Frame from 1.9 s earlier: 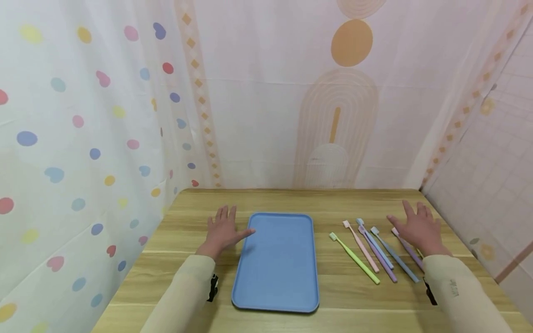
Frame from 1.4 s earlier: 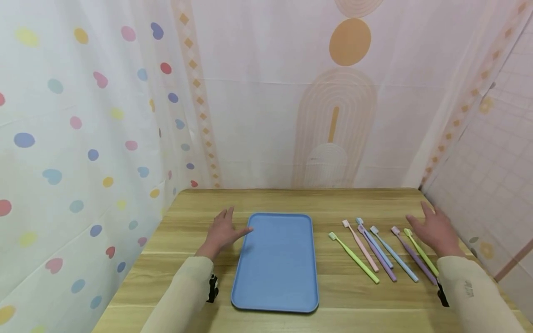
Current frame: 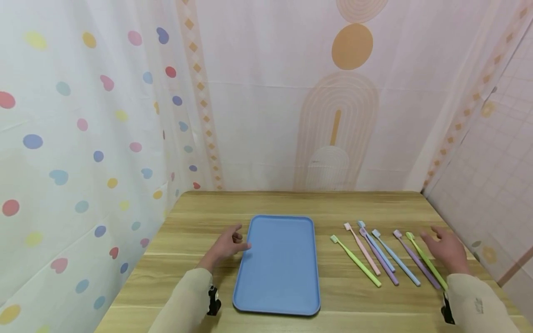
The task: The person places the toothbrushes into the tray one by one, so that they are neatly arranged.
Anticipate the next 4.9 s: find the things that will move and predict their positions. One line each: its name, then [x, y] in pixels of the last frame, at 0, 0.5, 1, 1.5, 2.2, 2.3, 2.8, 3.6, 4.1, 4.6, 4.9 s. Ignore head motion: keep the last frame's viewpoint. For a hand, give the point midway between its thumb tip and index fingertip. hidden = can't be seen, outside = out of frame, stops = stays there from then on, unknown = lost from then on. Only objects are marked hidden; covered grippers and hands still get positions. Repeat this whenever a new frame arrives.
lime green toothbrush: [429, 262] [429, 262] [429, 262] [429, 262] [429, 262] [429, 262] [425, 257] [428, 250] [415, 240] [382, 230] [361, 228]
left hand: [234, 234] [234, 239] [235, 244] stops
right hand: [415, 229] [417, 234] [416, 238] [416, 244] [411, 246] [410, 247] [407, 250] [410, 245] [397, 233] [368, 223] [347, 221]

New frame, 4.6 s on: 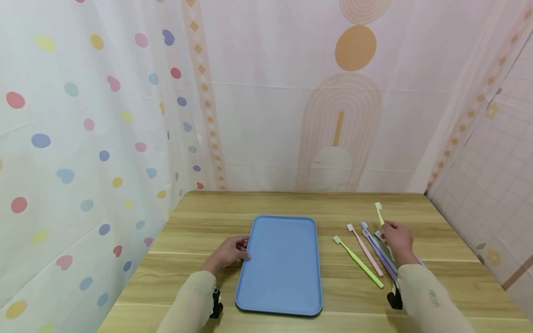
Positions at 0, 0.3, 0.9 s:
lime green toothbrush: [385, 231] [364, 228] [322, 230]
right hand: [371, 224] [349, 222] [308, 223]

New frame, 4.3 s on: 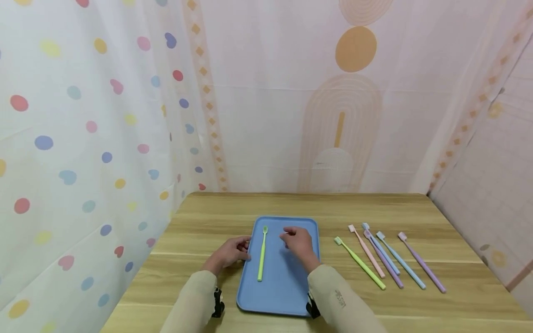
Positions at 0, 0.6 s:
right hand: [270, 231] [303, 220]

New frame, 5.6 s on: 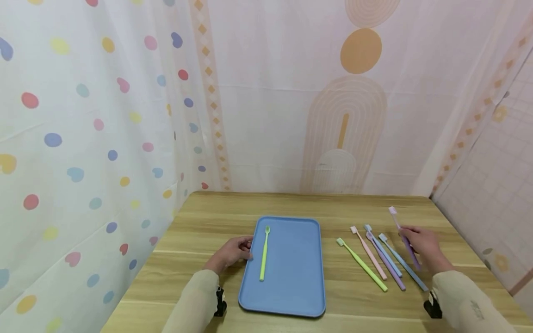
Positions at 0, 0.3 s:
purple toothbrush: [406, 240] [393, 236]
right hand: [386, 228] [373, 225]

